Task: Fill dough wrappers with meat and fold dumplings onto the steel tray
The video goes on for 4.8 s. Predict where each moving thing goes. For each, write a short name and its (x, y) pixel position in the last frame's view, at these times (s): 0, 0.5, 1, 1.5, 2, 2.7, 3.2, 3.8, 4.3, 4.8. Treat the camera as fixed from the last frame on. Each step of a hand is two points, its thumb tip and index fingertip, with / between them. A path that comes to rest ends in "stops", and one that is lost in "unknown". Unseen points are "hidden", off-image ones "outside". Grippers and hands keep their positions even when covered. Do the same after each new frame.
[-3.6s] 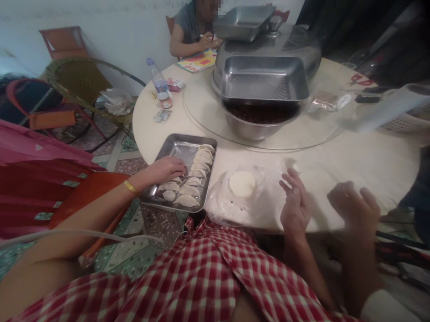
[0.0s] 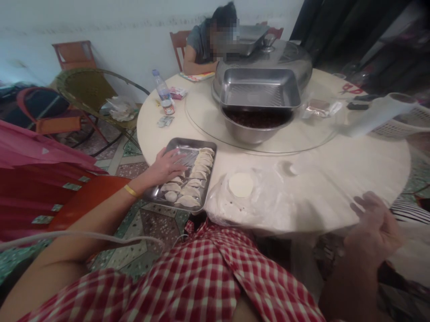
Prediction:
left hand: (182, 171)/(184, 172) (184, 175)/(185, 178) (166, 170)/(166, 171) (168, 172)/(165, 175) (174, 168)/(175, 168) (235, 186)/(234, 187) (238, 193)/(238, 190) (240, 192)/(237, 191) stops
right hand: (375, 209)/(364, 194) (377, 210)/(366, 196) (381, 211)/(370, 196) (382, 214)/(371, 199) unknown

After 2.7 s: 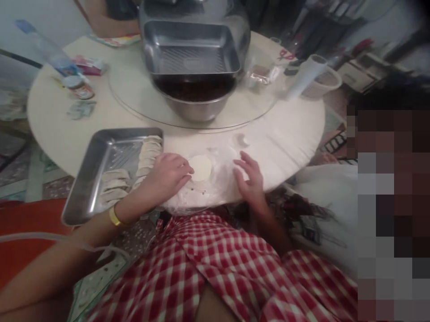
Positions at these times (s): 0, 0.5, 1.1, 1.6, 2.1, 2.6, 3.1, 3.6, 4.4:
left hand: (190, 174)/(191, 175) (198, 179)/(198, 176) (200, 177)/(197, 177) (199, 176)/(194, 179) (198, 175)/(195, 178) (197, 173)/(194, 177) (198, 176)/(195, 179) (197, 173)/(194, 177) (198, 172)/(193, 173)
right hand: (237, 170)/(233, 162) (216, 177)/(212, 169) (215, 177)/(211, 170) (207, 176)/(205, 176) (204, 178)/(203, 178) (204, 175)/(204, 175) (206, 176)/(204, 176) (203, 175)/(202, 174) (202, 169)/(200, 169)

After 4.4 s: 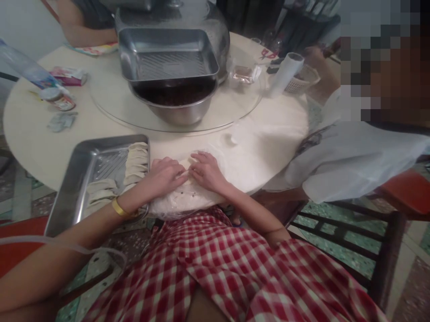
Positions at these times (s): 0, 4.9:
right hand: (190, 172)/(188, 172) (164, 98)/(165, 103)

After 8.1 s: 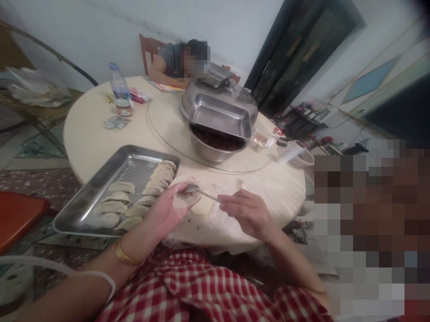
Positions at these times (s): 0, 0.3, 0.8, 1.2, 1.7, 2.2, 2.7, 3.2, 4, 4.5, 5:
round dough wrapper: (186, 196) (189, 193) (183, 188) (193, 193) (201, 198) (198, 198) (196, 197) (189, 191) (189, 185) stops
metal spoon: (208, 195) (211, 183) (202, 186) (205, 164) (193, 170) (202, 156) (236, 150) (226, 136) (222, 135) (224, 142) (225, 143)
scoop of minced meat filling: (186, 193) (190, 186) (185, 186) (194, 192) (202, 197) (199, 196) (196, 197) (189, 192) (189, 186) stops
left hand: (187, 185)/(192, 179) (185, 182)/(192, 178) (189, 182)/(189, 179) (194, 186)/(199, 181) (201, 186)/(208, 185) (200, 188)/(205, 184) (195, 185)/(203, 181) (185, 179)/(195, 176) stops
right hand: (231, 210)/(219, 211) (235, 188)/(225, 187) (224, 197)/(215, 192) (237, 170)/(228, 169) (216, 175)/(205, 173) (232, 160)/(220, 160) (265, 160)/(255, 156) (231, 137)/(227, 137) (236, 129)/(231, 131) (228, 139)/(227, 141) (238, 135)/(235, 137)

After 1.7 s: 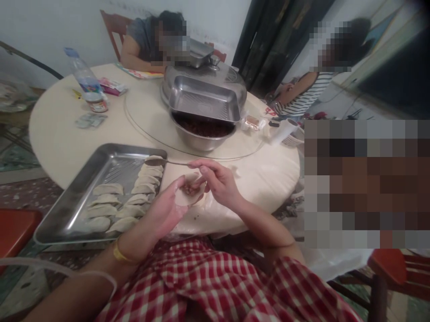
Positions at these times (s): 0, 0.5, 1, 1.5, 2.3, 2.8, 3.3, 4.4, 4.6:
round dough wrapper: (190, 191) (187, 191) (185, 191) (177, 185) (177, 179) stops
metal spoon: (175, 164) (184, 147) (222, 135) (212, 123) (207, 121) (210, 129) (212, 130) (216, 124) (217, 124)
scoop of minced meat filling: (191, 190) (187, 189) (185, 191) (177, 186) (178, 180) stops
left hand: (189, 178)/(195, 177) (188, 181)/(193, 176) (182, 178)/(190, 173) (171, 174)/(183, 169) (170, 170)/(183, 165) (171, 172)/(186, 167) stops
right hand: (200, 166)/(190, 165) (217, 148)/(206, 149) (253, 142)/(242, 140) (217, 122)/(213, 123) (222, 113)/(217, 116) (215, 125)/(214, 128) (225, 120)/(222, 123) (230, 117)/(223, 120) (221, 123)/(218, 126)

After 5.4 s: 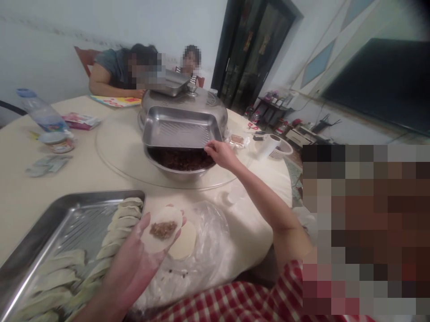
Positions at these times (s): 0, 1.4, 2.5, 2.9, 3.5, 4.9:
round dough wrapper: (163, 230) (162, 228) (166, 229) (168, 232) (166, 248) (169, 243)
metal spoon: (204, 150) (205, 153) (207, 160) (205, 202) (191, 226) (220, 151)
scoop of minced meat filling: (163, 230) (164, 229) (166, 230) (168, 232) (166, 247) (170, 242)
small scoop of minced meat filling: hidden hidden (191, 159) (170, 212) (164, 250) (174, 239)
left hand: (156, 217)/(166, 208) (155, 218)/(168, 207) (160, 218)/(170, 207) (157, 219)/(173, 206) (169, 231)/(171, 229) (161, 229)/(180, 219)
right hand: (208, 147)/(205, 149) (206, 147)/(206, 153) (219, 159)/(217, 161) (241, 193)/(236, 191) (212, 204)/(214, 205) (225, 155)/(221, 159)

